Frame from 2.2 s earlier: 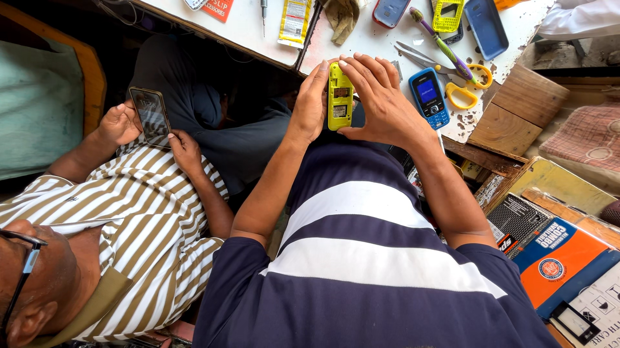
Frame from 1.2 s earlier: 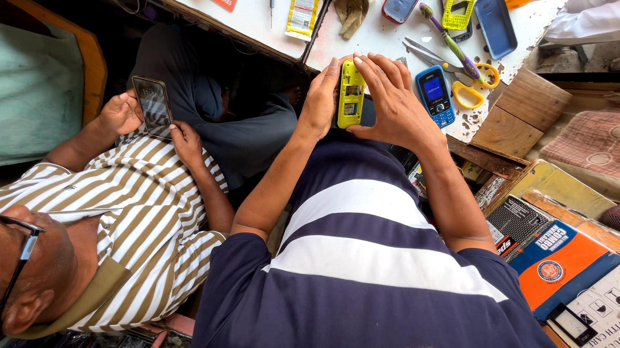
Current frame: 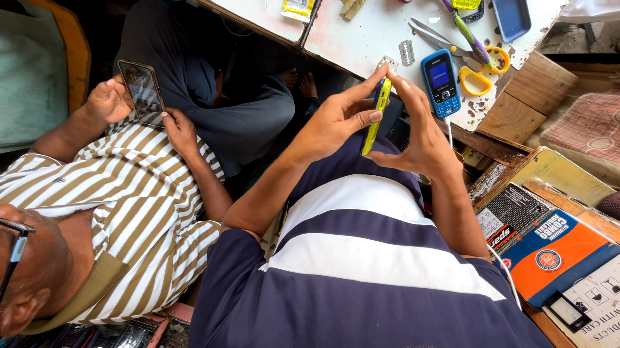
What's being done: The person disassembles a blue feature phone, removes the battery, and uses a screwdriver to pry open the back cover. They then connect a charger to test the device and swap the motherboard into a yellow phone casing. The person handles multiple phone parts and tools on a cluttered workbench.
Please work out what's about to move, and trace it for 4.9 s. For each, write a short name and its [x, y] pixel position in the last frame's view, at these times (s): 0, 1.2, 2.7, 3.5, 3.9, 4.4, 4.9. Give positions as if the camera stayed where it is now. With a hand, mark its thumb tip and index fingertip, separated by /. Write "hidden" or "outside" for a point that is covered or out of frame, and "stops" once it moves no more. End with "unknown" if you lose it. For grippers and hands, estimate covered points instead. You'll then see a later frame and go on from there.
yellow feature phone with open back: [376, 116] [399, 113] [385, 117] [400, 125] [402, 122] [407, 119] [384, 126]
left hand: [383, 114]/[387, 63] [385, 113]/[397, 101] [378, 118]/[376, 107] [399, 125]/[403, 111] [400, 128]/[405, 108] [406, 124]/[406, 112] [390, 122]/[389, 116]
right hand: [370, 156]/[400, 82] [398, 124]/[414, 104] [394, 128]/[408, 107] [397, 137]/[412, 116] [406, 135]/[417, 117] [401, 131]/[413, 111] [400, 137]/[412, 112]

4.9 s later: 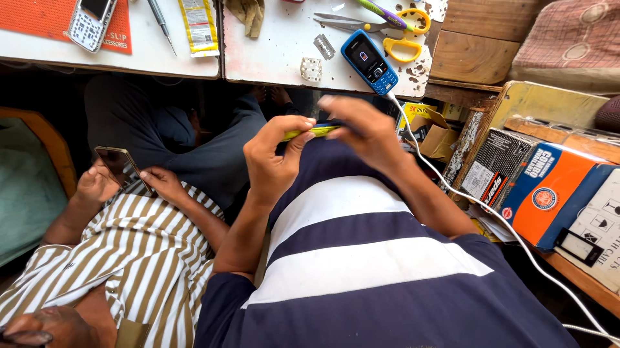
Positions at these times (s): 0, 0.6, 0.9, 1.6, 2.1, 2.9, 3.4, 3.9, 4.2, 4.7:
yellow feature phone with open back: [312, 130] [295, 127] stops
left hand: [309, 129]/[305, 125] [294, 121]/[291, 118] stops
right hand: [340, 130]/[338, 105] [375, 101]/[386, 75] [372, 103]/[385, 75] stops

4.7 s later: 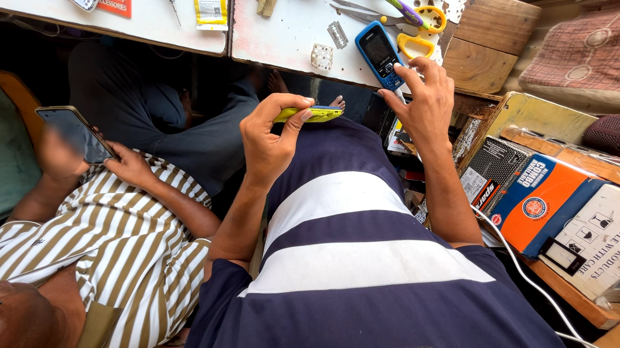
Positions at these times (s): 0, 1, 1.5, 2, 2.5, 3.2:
yellow feature phone with open back: [309, 114] [309, 115] [308, 114] [308, 115] [308, 116] [312, 135]
right hand: [380, 96]/[397, 70] [380, 97]/[397, 70] [380, 96]/[397, 69] [380, 96]/[396, 71] [380, 96]/[396, 71] [361, 156]/[360, 142]

